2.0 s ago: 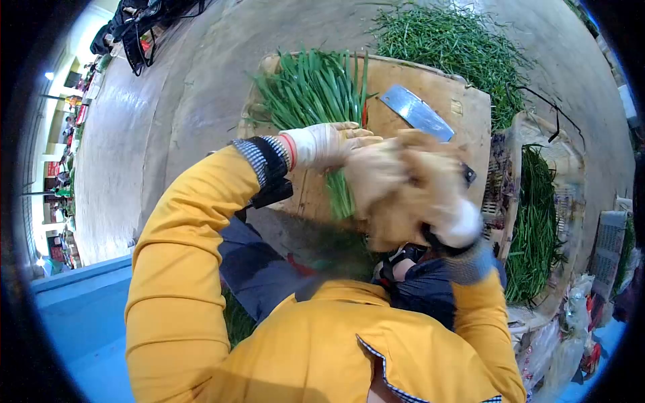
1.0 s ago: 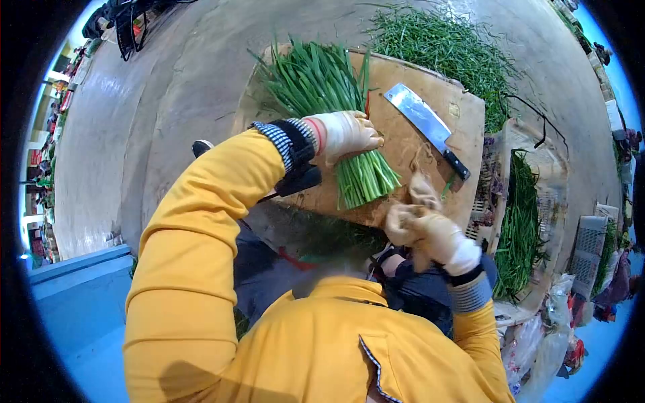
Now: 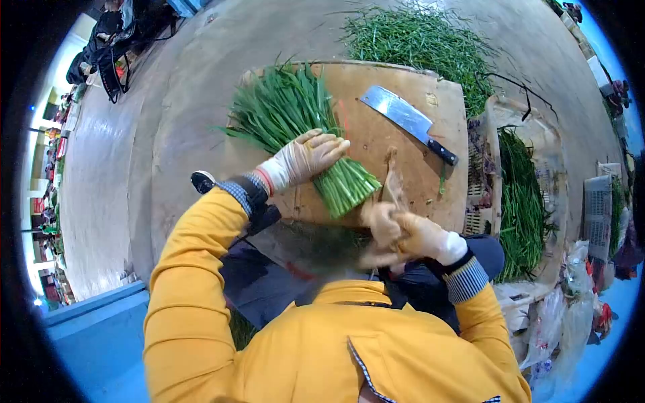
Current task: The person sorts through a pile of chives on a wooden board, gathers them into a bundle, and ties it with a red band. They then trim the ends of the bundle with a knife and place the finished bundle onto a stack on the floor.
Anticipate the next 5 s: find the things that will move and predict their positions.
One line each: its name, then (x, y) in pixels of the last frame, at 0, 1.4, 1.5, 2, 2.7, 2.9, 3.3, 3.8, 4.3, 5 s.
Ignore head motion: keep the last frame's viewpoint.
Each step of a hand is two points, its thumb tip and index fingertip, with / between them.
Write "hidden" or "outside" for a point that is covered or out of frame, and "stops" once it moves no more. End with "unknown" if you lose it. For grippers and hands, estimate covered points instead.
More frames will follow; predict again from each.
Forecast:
chive bundle tied with red band: (302, 139) (297, 145) (297, 145) (297, 143) (292, 160) (288, 173) (277, 167) (285, 168) (287, 170) (330, 179)
beige wiping cloth: (385, 224) (435, 172) (425, 160) (430, 154) (463, 199) (455, 191) (352, 170) (424, 173) (427, 183) (455, 184)
left hand: (330, 157)/(347, 141) (318, 175)/(338, 122) (318, 174)/(339, 122) (317, 172)/(339, 124) (299, 182)/(322, 156) (309, 190)/(348, 127) (316, 198)/(336, 155) (311, 197)/(332, 147) (311, 202)/(337, 141) (313, 223)/(345, 142)
right hand: (397, 241)/(390, 216) (435, 173)/(438, 145) (415, 158)/(419, 128) (417, 151)/(412, 140) (481, 182)/(484, 150) (468, 176)/(472, 160) (336, 208)/(329, 201) (380, 175)/(375, 157) (423, 172)/(413, 162) (468, 175)/(465, 149)

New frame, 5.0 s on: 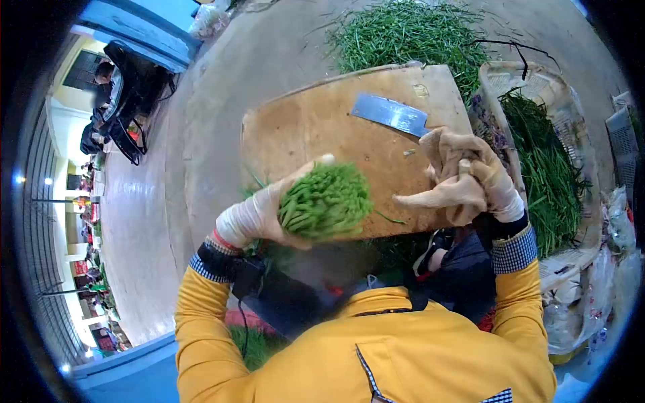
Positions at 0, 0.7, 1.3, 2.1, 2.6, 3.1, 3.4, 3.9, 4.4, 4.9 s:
chive bundle tied with red band: (317, 207) (340, 268) (345, 255) (333, 252) (327, 247) (334, 257) (335, 257) (321, 245) (310, 243) (324, 239)
beige wiping cloth: (450, 176) (398, 188) (422, 163) (458, 108) (402, 133) (384, 161) (389, 149) (401, 129) (375, 117) (352, 148)
left hand: (310, 250)/(325, 168) (336, 277)/(368, 246) (339, 258)/(371, 226) (352, 222)/(364, 199) (308, 248)/(344, 217) (316, 252)/(350, 223) (323, 253)/(352, 227) (309, 228)/(335, 202) (274, 209)/(319, 184) (307, 198)/(332, 188)
right hand: (463, 163)/(452, 137) (402, 215)/(380, 204) (406, 179)/(392, 169) (411, 123)/(407, 109) (407, 128)/(395, 115) (394, 174)/(380, 168) (392, 167)/(380, 159) (408, 126)/(398, 102) (389, 113)/(381, 102) (351, 154)/(336, 143)

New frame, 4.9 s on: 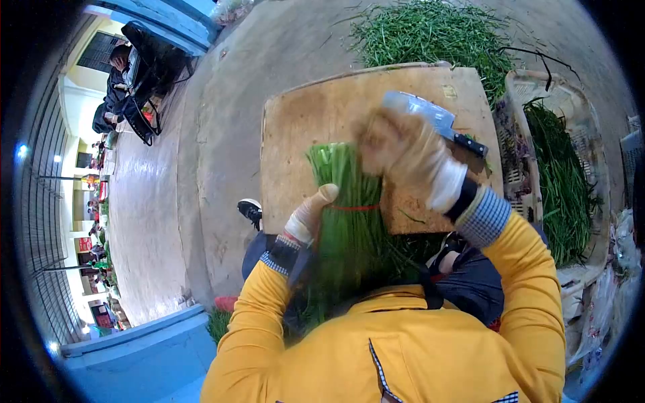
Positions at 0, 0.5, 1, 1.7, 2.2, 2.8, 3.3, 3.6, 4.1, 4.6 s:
chive bundle tied with red band: (348, 232) (354, 234) (348, 238) (255, 206) (203, 271) (204, 359) (234, 380) (245, 361) hidden hidden
beige wiping cloth: (385, 141) (396, 175) (437, 167) hidden hidden hidden hidden hidden (446, 153) (446, 153)
left hand: (335, 188)/(358, 181) (342, 185)/(366, 180) (341, 248)/(366, 210) (191, 246)/(160, 164) (155, 293)/(153, 273) (204, 369)/(198, 362) (231, 394)/(236, 387) (252, 359)/(258, 351) (162, 275)/(156, 263) (429, 221)/(451, 202)
right hand: (383, 148)/(369, 135) (396, 195)/(384, 174) (451, 150)/(440, 119) (326, 178)/(307, 112) (246, 265)/(227, 217) (228, 341)/(198, 346) (220, 324)/(188, 319) (237, 314)/(202, 302) (595, 309)/(616, 295) (590, 262)/(594, 255)

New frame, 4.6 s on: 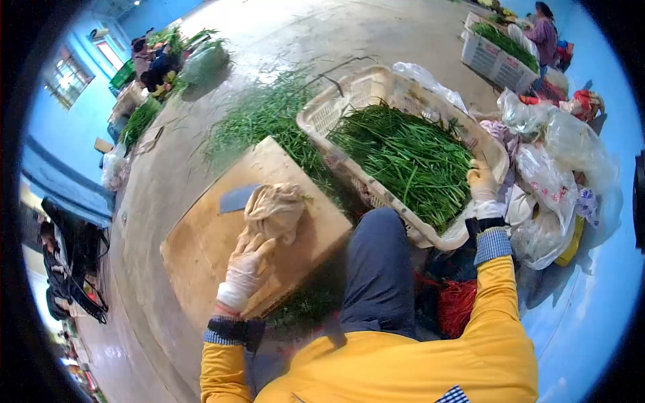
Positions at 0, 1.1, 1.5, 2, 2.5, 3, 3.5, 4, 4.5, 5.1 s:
bunch of loose untied chives: hidden hidden (376, 152) (435, 148) (376, 152) (366, 172) (369, 167) (372, 168) (370, 163) (372, 162)
left hand: (269, 264)/(271, 242) (280, 236)/(278, 222) (281, 232)/(279, 218) (269, 227)/(272, 212) (377, 124)/(375, 129) (356, 139)/(354, 146) (358, 133)/(350, 149) (360, 135)/(349, 152) (361, 136)/(351, 152) (363, 130)/(350, 147)
right hand: (471, 168)/(471, 159) (357, 174)/(357, 148) (375, 150)/(380, 139) (431, 142)/(427, 142) (374, 147)/(372, 138) (382, 133)/(383, 111) (382, 124)/(379, 113) (385, 117)/(386, 111) (379, 118)/(373, 107) (388, 113)/(390, 105)

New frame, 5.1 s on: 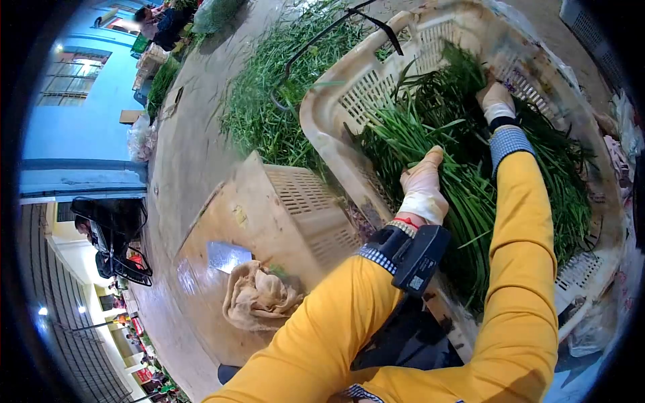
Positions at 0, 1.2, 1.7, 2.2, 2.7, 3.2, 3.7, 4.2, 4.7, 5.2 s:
beige wiping cloth: (261, 296) (261, 296) (261, 296) (261, 296) (193, 351) (203, 287) stops
bunch of loose untied chives: (445, 181) hidden (182, 310) (228, 315) (230, 315) (228, 314) (232, 314) (241, 303) (237, 309) (235, 315)

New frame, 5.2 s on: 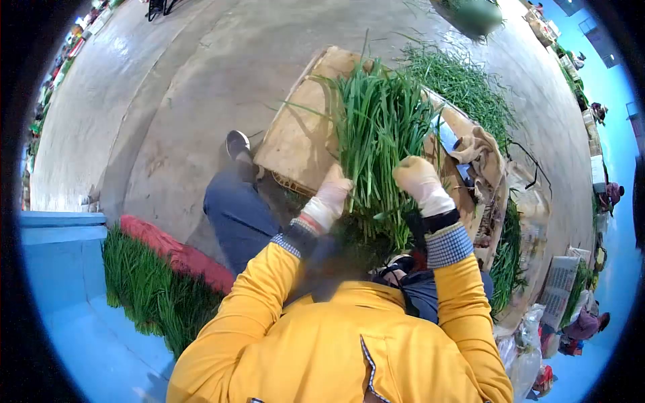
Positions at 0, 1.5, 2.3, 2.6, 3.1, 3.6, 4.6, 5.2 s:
bunch of loose untied chives: (381, 156) (373, 160) (372, 159) (381, 161) (382, 158) (413, 131) (461, 118) (440, 126)
left hand: (358, 176)/(361, 153) (350, 168)/(341, 126) (361, 172)/(340, 137) (359, 173)/(347, 152) (361, 108)/(338, 112) (451, 98)/(446, 96) (507, 111)/(507, 81) (493, 92)/(488, 87)
right hand: (396, 168)/(398, 169) (393, 192)/(423, 163) (390, 179)/(424, 155) (420, 176)/(430, 166) (446, 149)/(441, 151) (427, 114)/(424, 101) (510, 108)/(510, 90) (465, 108)/(459, 95)

